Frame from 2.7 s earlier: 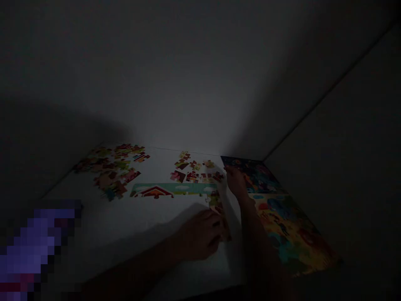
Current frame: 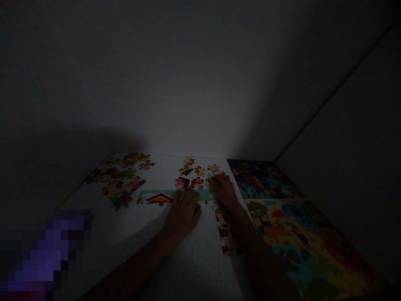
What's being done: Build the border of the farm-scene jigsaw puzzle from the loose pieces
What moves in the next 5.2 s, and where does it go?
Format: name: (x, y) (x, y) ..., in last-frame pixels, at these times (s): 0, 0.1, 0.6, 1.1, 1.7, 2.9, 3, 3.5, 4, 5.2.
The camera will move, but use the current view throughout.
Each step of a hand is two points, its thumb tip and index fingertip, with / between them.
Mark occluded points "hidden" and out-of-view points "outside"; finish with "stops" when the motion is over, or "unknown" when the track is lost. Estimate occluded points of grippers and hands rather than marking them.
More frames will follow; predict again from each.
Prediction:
yellow-green corner puzzle piece: (189, 161) (189, 161) (189, 161) (189, 161) (189, 161) (189, 161) (189, 161) (189, 161) (190, 159) (233, 272)
left hand: (196, 205)/(198, 195) (196, 205)/(198, 195) (196, 204)/(198, 195) (196, 205)/(198, 195) (196, 205)/(199, 195) (195, 205)/(198, 196) (195, 206)/(198, 196) (195, 208)/(197, 196) (198, 206)/(198, 196) (226, 260)/(230, 247)
right hand: (214, 182)/(210, 180) (214, 182)/(210, 180) (213, 182)/(209, 181) (210, 171)/(217, 169) (217, 175)/(218, 168) (218, 173)/(219, 171) (214, 174)/(214, 171) (186, 165)/(194, 161) (186, 160)/(190, 157) (239, 284)/(238, 260)

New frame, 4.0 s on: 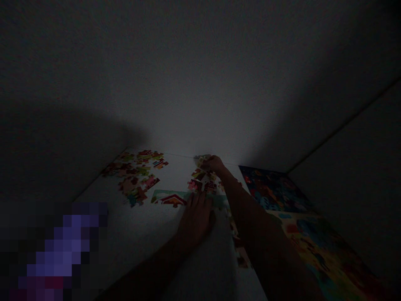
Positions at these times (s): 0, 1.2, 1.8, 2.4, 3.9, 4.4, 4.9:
yellow-green corner puzzle piece: (204, 160) (252, 284) (254, 276) hidden (257, 292) stops
left hand: (210, 208)/(210, 198) (242, 268)/(246, 255) (239, 271)/(248, 262) (220, 254)/(226, 240) (167, 216)/(164, 197) (169, 214)/(166, 196) (169, 213)/(167, 196)
right hand: (199, 159)/(203, 157) (256, 294)/(254, 269) (255, 288)/(252, 265) (255, 293)/(256, 266) (248, 182)/(242, 177) stops

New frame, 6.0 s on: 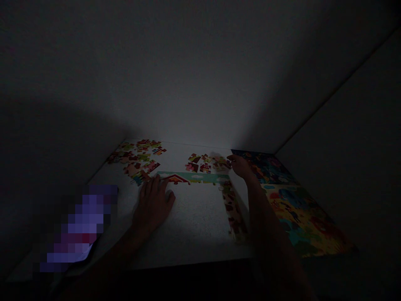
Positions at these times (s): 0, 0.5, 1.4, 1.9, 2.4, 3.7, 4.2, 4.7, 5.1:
white fence puzzle piece: (219, 166) (219, 166) (223, 166) (220, 223) (220, 224) (231, 234) (223, 234) stops
left hand: (169, 192)/(167, 180) (169, 191)/(166, 180) (170, 191)/(166, 179) (195, 226)/(197, 211) (211, 230)/(217, 219) (227, 241)/(233, 233) (189, 217)/(191, 205) (180, 189)/(177, 179) (178, 190)/(175, 179)
right hand: (228, 163)/(224, 159) (223, 165)/(224, 165) (226, 167)/(229, 165) (243, 227)/(241, 219) (241, 234)/(236, 226) (241, 235)/(236, 228) (258, 229)/(250, 223) (241, 179)/(238, 179) (215, 158)/(214, 154)

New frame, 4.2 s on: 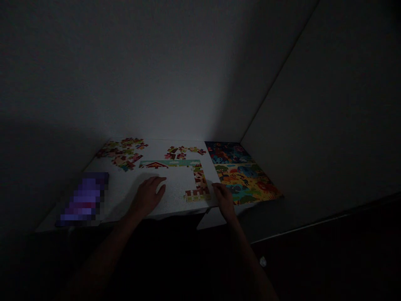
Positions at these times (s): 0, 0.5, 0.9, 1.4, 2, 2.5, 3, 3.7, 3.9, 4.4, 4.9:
white fence puzzle piece: (183, 150) (183, 150) (183, 150) (183, 150) (183, 185) (182, 196) stops
left hand: (165, 186)/(168, 180) (159, 171)/(157, 165) (158, 172)/(156, 166) (158, 172)/(156, 165) (167, 180)/(169, 177) (181, 203)/(184, 191) (180, 203)/(186, 194) (181, 203)/(187, 194) (181, 203)/(186, 193) (166, 191)/(173, 188) (173, 192)/(176, 191)
right hand: (213, 188)/(210, 187) (207, 161)/(205, 161) (190, 149)/(189, 146) (182, 153)/(185, 151) (183, 182)/(181, 181) (192, 191)/(188, 191) (191, 195)/(185, 195) (191, 195)/(186, 195) (191, 195)/(186, 195) (205, 177)/(201, 175) (200, 152)/(201, 149)

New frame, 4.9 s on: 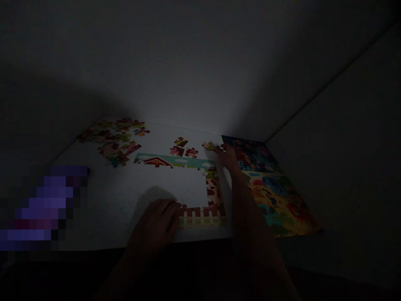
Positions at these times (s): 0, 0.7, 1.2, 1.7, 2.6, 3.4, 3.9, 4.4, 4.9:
green and brown puzzle piece: (180, 142) (180, 142) (180, 142) (182, 142) (164, 224) (177, 220) (167, 220) stops
left hand: (176, 212)/(181, 207) (174, 212)/(181, 208) (174, 212)/(181, 209) (165, 212)/(176, 205) (168, 227)/(174, 205) (172, 227)/(179, 209) (149, 218)/(157, 203) (152, 225)/(158, 206) (151, 225)/(157, 209)
right hand: (217, 149)/(218, 146) (196, 150)/(194, 148) (205, 146)/(201, 144) (177, 147)/(183, 143) (192, 214)/(191, 215) (190, 220)/(187, 217) unknown

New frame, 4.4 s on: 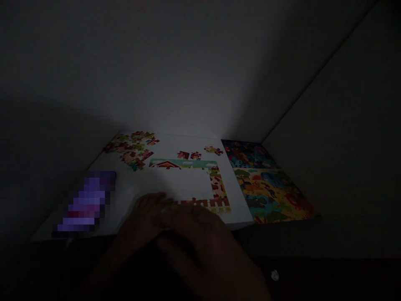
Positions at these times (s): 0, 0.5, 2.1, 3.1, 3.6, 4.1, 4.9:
yellow and pink puzzle piece: (210, 149) (210, 149) hidden (176, 189) (152, 206) stops
left hand: (169, 214)/(172, 199) (168, 213)/(171, 200) (166, 213)/(171, 200) (167, 190)/(177, 184) (149, 210)/(154, 195) (151, 215)/(155, 197) (149, 212)/(153, 197)
right hand: (176, 214)/(164, 207) (215, 150)/(212, 148) unknown

